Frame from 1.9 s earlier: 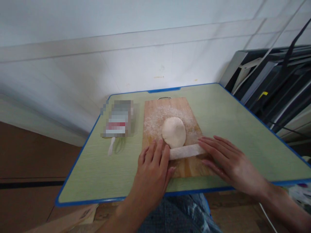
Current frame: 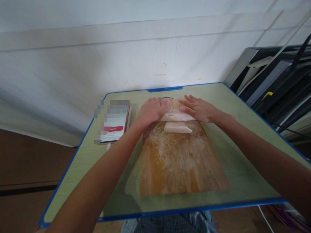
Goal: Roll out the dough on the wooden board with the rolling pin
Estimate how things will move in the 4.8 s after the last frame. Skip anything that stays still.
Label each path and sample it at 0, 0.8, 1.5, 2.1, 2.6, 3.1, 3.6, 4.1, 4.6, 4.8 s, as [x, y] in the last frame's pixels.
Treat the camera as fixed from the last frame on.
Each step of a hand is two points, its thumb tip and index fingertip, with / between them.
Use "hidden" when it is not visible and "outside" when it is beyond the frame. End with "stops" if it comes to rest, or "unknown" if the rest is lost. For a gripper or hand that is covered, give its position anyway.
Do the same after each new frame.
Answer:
wooden rolling pin: [175, 117] [175, 114] [176, 118] [178, 133] [176, 126] [174, 122] [169, 117] [170, 116] [173, 114] [173, 113]
flat piece of dough: [177, 127] [178, 127] [177, 129] [179, 140] [178, 134] [178, 127] [177, 121] [178, 122] [178, 125] [178, 125]
left hand: [167, 101]/[162, 104] [162, 95]/[158, 104] [169, 116]/[162, 114] [166, 125]/[164, 128] [161, 114]/[161, 113] [160, 107]/[160, 108] [160, 101]/[158, 104] [158, 99]/[157, 102] [157, 94]/[156, 97] [156, 94]/[155, 97]
right hand: [181, 109]/[178, 101] [182, 99]/[180, 103] [188, 118]/[186, 118] [190, 131]/[186, 121] [185, 120]/[180, 114] [183, 114]/[179, 112] [181, 109]/[178, 109] [180, 102]/[177, 104] [179, 95]/[181, 101] [179, 94]/[181, 100]

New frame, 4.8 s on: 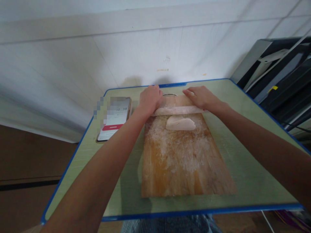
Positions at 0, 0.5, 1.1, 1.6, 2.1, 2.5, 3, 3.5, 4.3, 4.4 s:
wooden rolling pin: [176, 111] [176, 111] [178, 115] [179, 119] [178, 124] [178, 114] [178, 110] [177, 105] [174, 104] [173, 104]
flat piece of dough: [181, 124] [180, 123] [180, 125] [179, 129] [180, 134] [180, 122] [180, 120] [179, 122] [178, 125] [178, 125]
left hand: [158, 90]/[157, 93] [158, 91]/[157, 93] [163, 105]/[159, 101] [164, 112]/[161, 106] [164, 124]/[162, 112] [165, 110]/[161, 113] [161, 98]/[158, 104] unknown
right hand: [183, 90]/[185, 97] [185, 92]/[186, 99] [191, 105]/[187, 108] [195, 112]/[191, 114] [197, 121]/[191, 113] [192, 110]/[188, 107] [186, 97]/[184, 98] [185, 86]/[187, 92] [177, 97]/[182, 101] [177, 100]/[182, 103]

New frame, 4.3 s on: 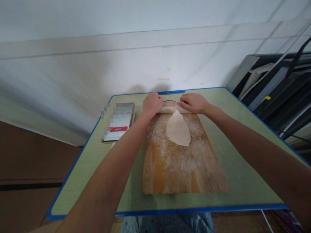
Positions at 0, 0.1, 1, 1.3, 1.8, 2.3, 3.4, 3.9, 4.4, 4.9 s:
wooden rolling pin: [174, 109] [173, 110] [175, 108] [179, 104] [180, 130] [177, 124] [188, 108] [189, 116] [182, 129] [180, 123]
flat piece of dough: [178, 129] [178, 129] [178, 131] [178, 131] [179, 136] [177, 130] [179, 132] [183, 134] [177, 134] [176, 132]
left hand: [159, 97]/[159, 100] [160, 96]/[162, 98] [181, 114]/[176, 119] [168, 101]/[169, 107] [172, 123]/[169, 122] [169, 110]/[166, 106] [175, 119]/[176, 116] [174, 130]/[180, 120] [157, 120]/[160, 111] [155, 115]/[159, 112]
right hand: [176, 103]/[181, 107] [176, 106]/[181, 109] [178, 106]/[181, 108] [188, 100]/[189, 106] [182, 120]/[185, 126] [176, 115]/[182, 118] [200, 102]/[201, 112] [196, 108]/[197, 114] [186, 116]/[188, 121] [179, 114]/[176, 116]

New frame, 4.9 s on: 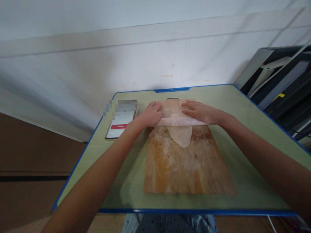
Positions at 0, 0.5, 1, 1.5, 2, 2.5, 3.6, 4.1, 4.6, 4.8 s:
wooden rolling pin: [184, 121] [185, 122] [185, 129] [186, 137] [187, 127] [185, 123] [191, 146] [189, 122] [187, 124] [186, 128]
left hand: [158, 113]/[162, 110] [161, 113]/[164, 108] [167, 122]/[166, 112] [171, 138]/[167, 120] [166, 118]/[166, 111] [167, 110]/[168, 107] [168, 143]/[167, 127] [169, 104]/[167, 107] unknown
right hand: [183, 112]/[180, 114] [183, 112]/[180, 109] [189, 121]/[183, 117] [191, 135]/[185, 124] [203, 119]/[198, 113] [199, 117]/[193, 116] [203, 156]/[199, 135] [195, 110]/[187, 106] [194, 117]/[188, 118] [193, 128]/[189, 119]

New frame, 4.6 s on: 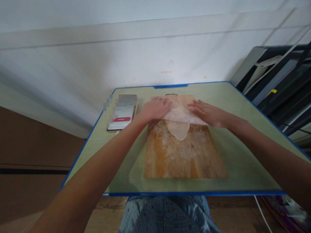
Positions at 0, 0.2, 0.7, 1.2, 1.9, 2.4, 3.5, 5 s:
wooden rolling pin: [185, 118] [183, 122] [184, 130] [184, 135] [186, 121] [188, 121] [183, 130] [179, 127]
right hand: [191, 111]/[185, 113] [190, 121]/[186, 114] [188, 141]/[188, 123] [187, 145]/[187, 125] [194, 111]/[189, 113] [193, 115]/[186, 116] [181, 143]/[183, 118] [191, 123]/[186, 114]

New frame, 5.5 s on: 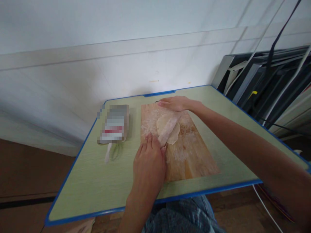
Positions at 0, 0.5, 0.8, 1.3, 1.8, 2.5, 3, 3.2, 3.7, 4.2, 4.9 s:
wooden rolling pin: [169, 129] [169, 131] [172, 132] [178, 133] [181, 134] [168, 132] [173, 136] [176, 136] [183, 135] [171, 130] [167, 122]
left hand: [160, 148]/[157, 138] [161, 149]/[159, 142] [168, 152]/[161, 140] [191, 164]/[172, 144] [193, 167]/[177, 146] [162, 149]/[158, 132] [173, 159]/[165, 138] [182, 164]/[170, 141] [191, 170]/[180, 146] [165, 141]/[160, 124] [156, 111]/[156, 109]
right hand: [157, 104]/[158, 105] [159, 107]/[160, 102] [164, 107]/[163, 102] [173, 112]/[168, 106] [175, 112]/[171, 105] [155, 108]/[156, 101] [162, 111]/[160, 105] [168, 113]/[163, 107] [180, 116]/[175, 109] [171, 109]/[169, 103] [171, 113]/[167, 112]

